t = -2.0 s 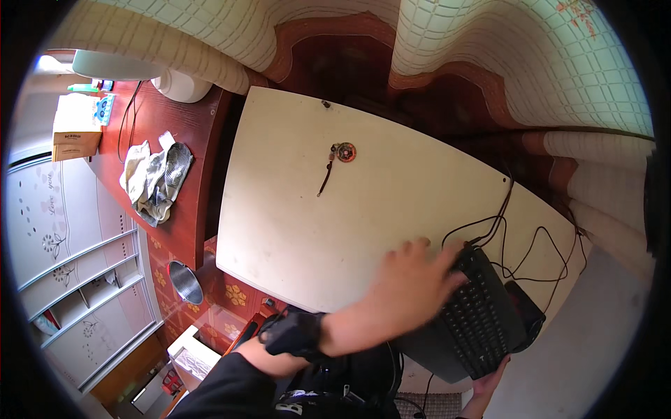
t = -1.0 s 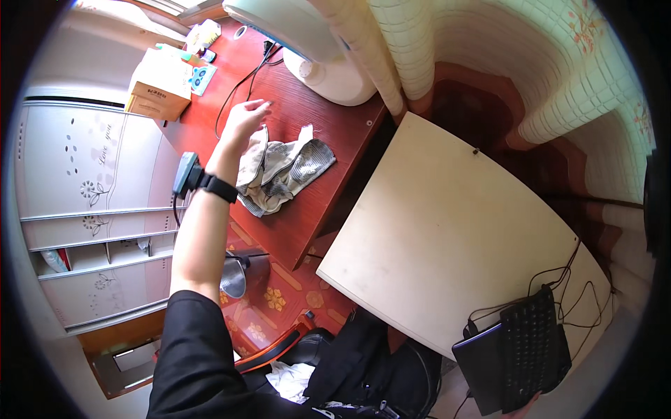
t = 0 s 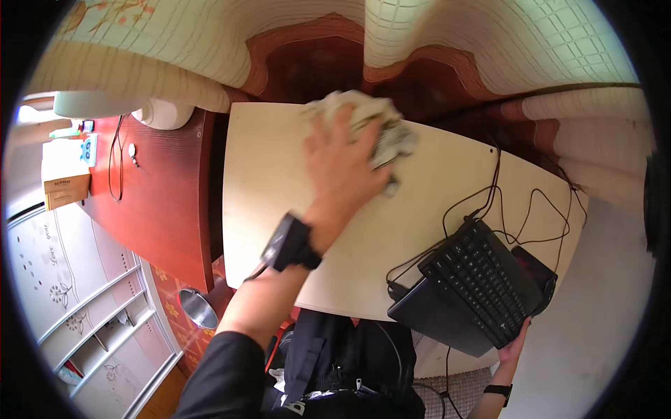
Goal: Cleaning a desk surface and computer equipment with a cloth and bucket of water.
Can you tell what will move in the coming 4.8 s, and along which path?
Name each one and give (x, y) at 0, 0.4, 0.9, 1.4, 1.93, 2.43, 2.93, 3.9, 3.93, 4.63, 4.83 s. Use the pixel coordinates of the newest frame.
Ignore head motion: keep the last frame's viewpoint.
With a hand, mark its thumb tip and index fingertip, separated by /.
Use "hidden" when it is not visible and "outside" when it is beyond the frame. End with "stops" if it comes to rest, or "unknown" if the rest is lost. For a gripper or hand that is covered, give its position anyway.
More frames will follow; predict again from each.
off-white and grey cleaning cloth: (369, 126) (280, 165) (393, 185) (277, 153) (288, 125) (409, 184) (376, 150) (259, 217) (265, 212) (392, 208) (402, 145)
black keyboard: (482, 283) (481, 284) (473, 284) (479, 282) (470, 280) (489, 280) (490, 276) (464, 283) (460, 282) (446, 291) (439, 291)
closed black laptop: (446, 312) (443, 314) (439, 313) (443, 314) (433, 313) (448, 316) (446, 316) (428, 315) (427, 314) (425, 322) (418, 323)
left hand: (381, 167)/(377, 128) (292, 188)/(284, 156) (385, 215)/(392, 178) (294, 188)/(276, 157) (299, 156)/(278, 125) (397, 216)/(414, 189) (358, 162)/(354, 125) (252, 226)/(234, 198) (266, 225)/(244, 194) (400, 244)/(415, 223) (414, 186)/(425, 162)
right hand: (531, 319)/(518, 310) (530, 320)/(517, 312) (528, 319)/(516, 310) (531, 320)/(520, 309) (526, 321)/(517, 312) (533, 320)/(520, 309) (532, 317)/(519, 307) (527, 320)/(517, 311) (525, 319)/(515, 310) (519, 325)/(506, 318) (516, 322)/(503, 314)

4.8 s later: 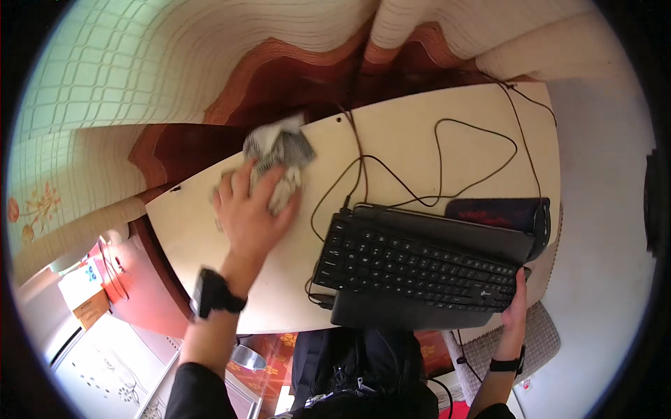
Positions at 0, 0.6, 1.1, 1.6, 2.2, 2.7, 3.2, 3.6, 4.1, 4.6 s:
off-white and grey cleaning cloth: (273, 162) (410, 113) (479, 111) (434, 150) (374, 121) (241, 289) (229, 295) (234, 317) stops
black keyboard: (419, 267) (421, 268) (422, 281) (423, 285) (420, 279) (424, 264) (453, 243) (439, 240) (434, 250) (432, 249)
closed black laptop: (409, 308) (411, 312) (403, 322) (404, 323) (410, 317) (417, 301) (432, 285) (421, 285) (418, 294) (417, 294)
small round ornament with tassel: (116, 262) (116, 262) (116, 262) (116, 262) (116, 262) (116, 262) (116, 262) (116, 262) (124, 262) (223, 177)
left hand: (291, 198)/(283, 174) (402, 152)/(426, 130) (452, 141)/(476, 124) (405, 172)/(440, 161) (346, 162)/(376, 135) (255, 312)/(242, 295) (256, 303)/(235, 298) (121, 267)/(112, 265) (119, 260)/(114, 254) (214, 179)/(211, 169)
right hand: (523, 269)/(507, 263) (522, 269)/(508, 262) (510, 276)/(503, 272) (504, 279)/(498, 276) (511, 276)/(508, 273) (528, 270)/(514, 262) (535, 266)/(539, 248) (535, 254)/(523, 243) (535, 261)/(518, 252) (532, 261)/(516, 253)

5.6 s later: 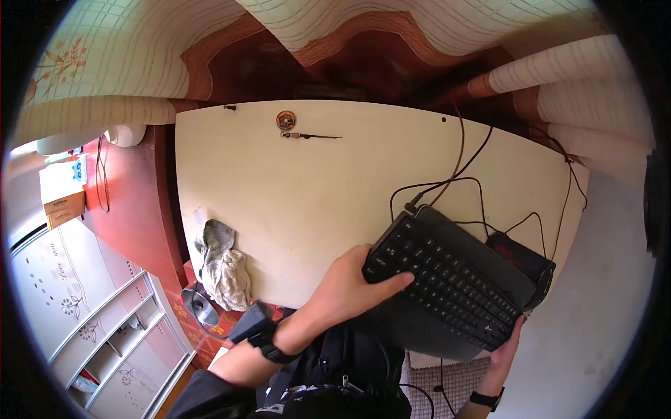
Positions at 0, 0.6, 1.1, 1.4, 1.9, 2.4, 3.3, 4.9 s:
off-white and grey cleaning cloth: (222, 267) (222, 267) (222, 267) (222, 267) (290, 260) (237, 252) (382, 334) (210, 404)
black keyboard: (446, 281) (377, 200) (378, 188) (396, 184) (395, 182) (395, 182) (395, 182) hidden
closed black laptop: (425, 319) (372, 261) (371, 243) (382, 241) (379, 235) (379, 235) (379, 235) hidden
left hand: (401, 280)/(379, 259) (249, 169)/(260, 168) (273, 173)/(267, 178) (248, 204)/(238, 185) (306, 282)/(283, 251) (244, 255)/(224, 246) (364, 326)/(384, 290) (357, 374)/(362, 371)
right hand: (524, 315)/(512, 304) (522, 204)/(509, 201) (522, 194)/(516, 194) (535, 194)/(525, 191) (484, 273)/(487, 260) (462, 314)/(465, 307) (517, 311)/(511, 302) (181, 404)/(171, 358)

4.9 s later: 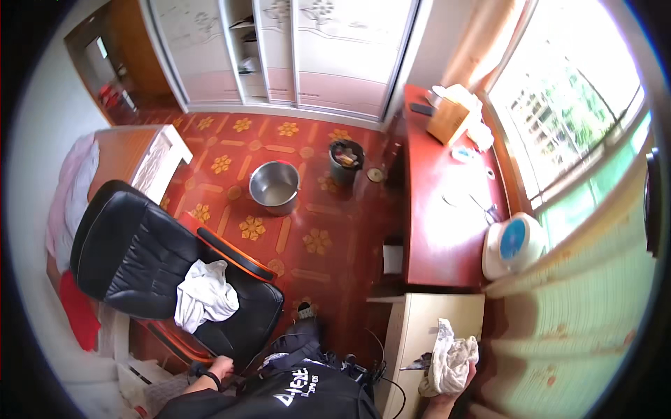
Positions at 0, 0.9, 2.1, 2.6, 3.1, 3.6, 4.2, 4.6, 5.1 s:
off-white and grey cleaning cloth: (449, 361) (356, 164) (283, 170) (276, 197) (281, 204) (279, 199) (290, 196) (280, 198) (285, 195)
left hand: (231, 362)/(233, 365) (228, 265)/(228, 264) (234, 174)/(237, 175) (268, 203)/(268, 204) (279, 209)/(273, 205) (276, 201)/(271, 196) (294, 194)/(292, 200) (276, 205)/(269, 198) (288, 194)/(286, 194)
right hand: (477, 361)/(466, 342) (367, 148)/(352, 149) (288, 160)/(282, 166) (286, 202)/(291, 199) (279, 203)/(284, 202) (288, 197)/(294, 201) (295, 195)/(292, 199) (285, 198)/(290, 199) (291, 193)/(284, 197)

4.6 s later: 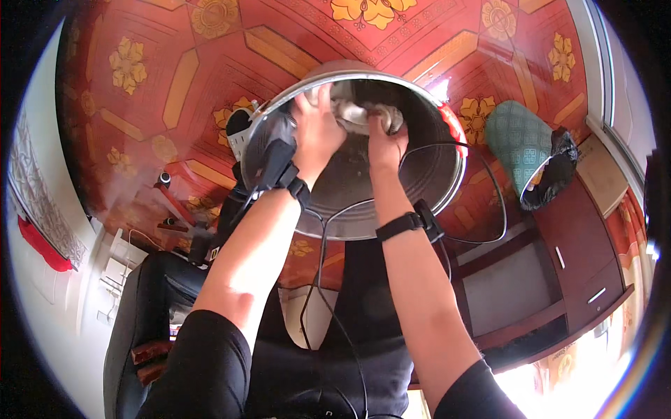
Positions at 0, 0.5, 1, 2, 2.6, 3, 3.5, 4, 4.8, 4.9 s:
off-white and grey cleaning cloth: (359, 113) (376, 125) (356, 103) (314, 160) (307, 144) (323, 143) (361, 231) (350, 229) (379, 247) (384, 249)
left hand: (336, 120)/(327, 83) (383, 149)/(379, 122) (338, 119)/(336, 83) (285, 143)/(310, 133) (304, 146)/(307, 117) (319, 177)/(313, 140) (348, 271)/(355, 251) (300, 249)/(294, 192) (386, 219)/(361, 193) (390, 234)/(361, 222)
right hand: (370, 115)/(382, 111) (395, 97)/(371, 93) (359, 109)/(380, 98) (331, 200)/(342, 178) (434, 182)/(451, 167) (460, 265)/(487, 264) (377, 180)/(382, 159) (398, 191)/(375, 170) (427, 203)/(392, 193) (445, 199)/(410, 190)

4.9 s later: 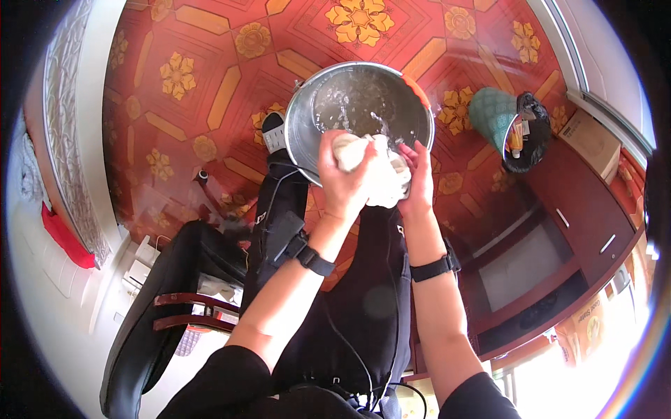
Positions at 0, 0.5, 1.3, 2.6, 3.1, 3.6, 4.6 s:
off-white and grey cleaning cloth: (377, 170) (372, 149) (364, 151) (385, 160) (357, 173) (339, 211) (376, 195)
left hand: (375, 144)/(355, 138) (382, 141)/(369, 140) (352, 120)/(335, 113) (378, 198)/(360, 134) (323, 167)/(338, 147) (322, 148)/(328, 156) (406, 170)/(396, 183)
right hand: (420, 141)/(397, 145) (386, 136)/(380, 134) (392, 130)/(374, 122) (410, 129)/(403, 127) (400, 152)/(396, 146) (319, 235)/(327, 216) (352, 239)/(350, 234)

